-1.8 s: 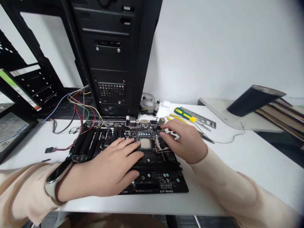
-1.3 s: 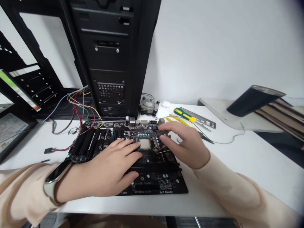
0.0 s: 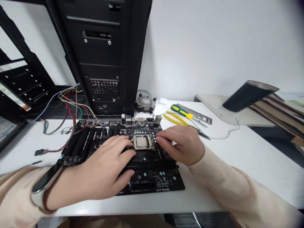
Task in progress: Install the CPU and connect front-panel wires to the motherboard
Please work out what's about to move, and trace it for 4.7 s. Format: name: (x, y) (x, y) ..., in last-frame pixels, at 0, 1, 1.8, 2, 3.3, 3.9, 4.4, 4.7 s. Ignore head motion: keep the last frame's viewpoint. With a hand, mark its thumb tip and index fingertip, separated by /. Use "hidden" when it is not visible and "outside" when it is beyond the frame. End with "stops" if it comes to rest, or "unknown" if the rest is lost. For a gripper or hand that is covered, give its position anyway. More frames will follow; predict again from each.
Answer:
left hand: (131, 167)/(134, 158) (131, 169)/(134, 160) (135, 195)/(138, 172) (138, 199)/(144, 173) (140, 193)/(134, 179) (140, 191)/(136, 172) (140, 191)/(145, 166) (139, 190)/(143, 164)
right hand: (158, 136)/(158, 141) (165, 137)/(159, 139) (152, 155)/(145, 148) (151, 157)/(143, 150) (143, 178)/(136, 158) (142, 181)/(134, 157) (143, 180)/(133, 158) (149, 164)/(136, 144)

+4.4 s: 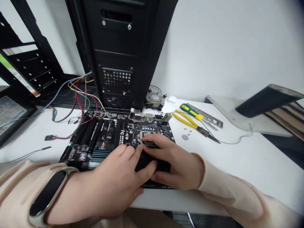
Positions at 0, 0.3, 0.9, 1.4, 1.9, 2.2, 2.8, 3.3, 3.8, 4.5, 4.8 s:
fan cable with white connector: (155, 92) (155, 92) (150, 93) (156, 92) (155, 101) (180, 73) (144, 112) (132, 123) (131, 124) (140, 117) (145, 114)
right hand: (151, 176)/(140, 153) (158, 161)/(146, 140) (147, 103)/(148, 104) (161, 92)/(163, 92) (161, 98)/(151, 103) (172, 78)/(168, 86) (141, 113)/(146, 118) (134, 120)/(136, 125) (134, 121)/(134, 123) (134, 124)/(132, 125) (143, 103)/(139, 109)

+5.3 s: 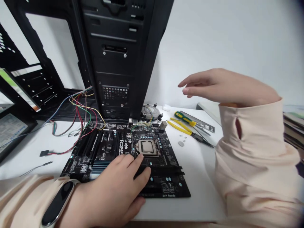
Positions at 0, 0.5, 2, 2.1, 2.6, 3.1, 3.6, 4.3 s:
thin green and yellow front-panel wire: hidden (163, 121) (145, 139) (146, 139) (148, 148) (146, 155) (148, 153) (148, 149)
left hand: (147, 198)/(150, 170) (148, 199)/(149, 173) (138, 147)/(134, 152) (141, 151)/(136, 154) (142, 159)/(145, 156) (144, 180)/(142, 178) (136, 176)/(136, 178) (126, 169)/(121, 180)
right hand: (183, 88)/(178, 89) (168, 121)/(163, 122) (156, 139)/(150, 140) (157, 138)/(151, 141) (159, 141)/(151, 146) (154, 151)/(146, 151) (133, 180)/(140, 183) (129, 164)/(132, 175)

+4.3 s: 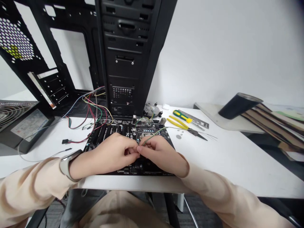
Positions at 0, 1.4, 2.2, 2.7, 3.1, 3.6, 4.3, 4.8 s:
thin green and yellow front-panel wire: (151, 136) (151, 137) (143, 146) (143, 150) (143, 150) (131, 139) stops
left hand: (133, 152)/(129, 160) (138, 155)/(135, 156) (125, 164)/(121, 168) (126, 168)/(123, 173) (124, 167)/(120, 175) (124, 169)/(121, 175) (123, 169)/(114, 176) (122, 166)/(114, 174)
right hand: (136, 148)/(138, 156) (142, 153)/(140, 156) (133, 160)/(129, 164) (135, 156)/(132, 164) (139, 153)/(135, 159) (137, 156)/(131, 163) (131, 165)/(128, 167) (130, 166)/(129, 168)

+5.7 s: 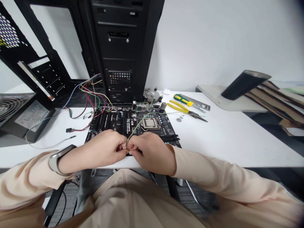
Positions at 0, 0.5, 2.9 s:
thin green and yellow front-panel wire: (136, 127) (136, 127) (147, 160)
left hand: (124, 149)/(116, 157) (123, 149)/(115, 155) (133, 154)/(135, 152)

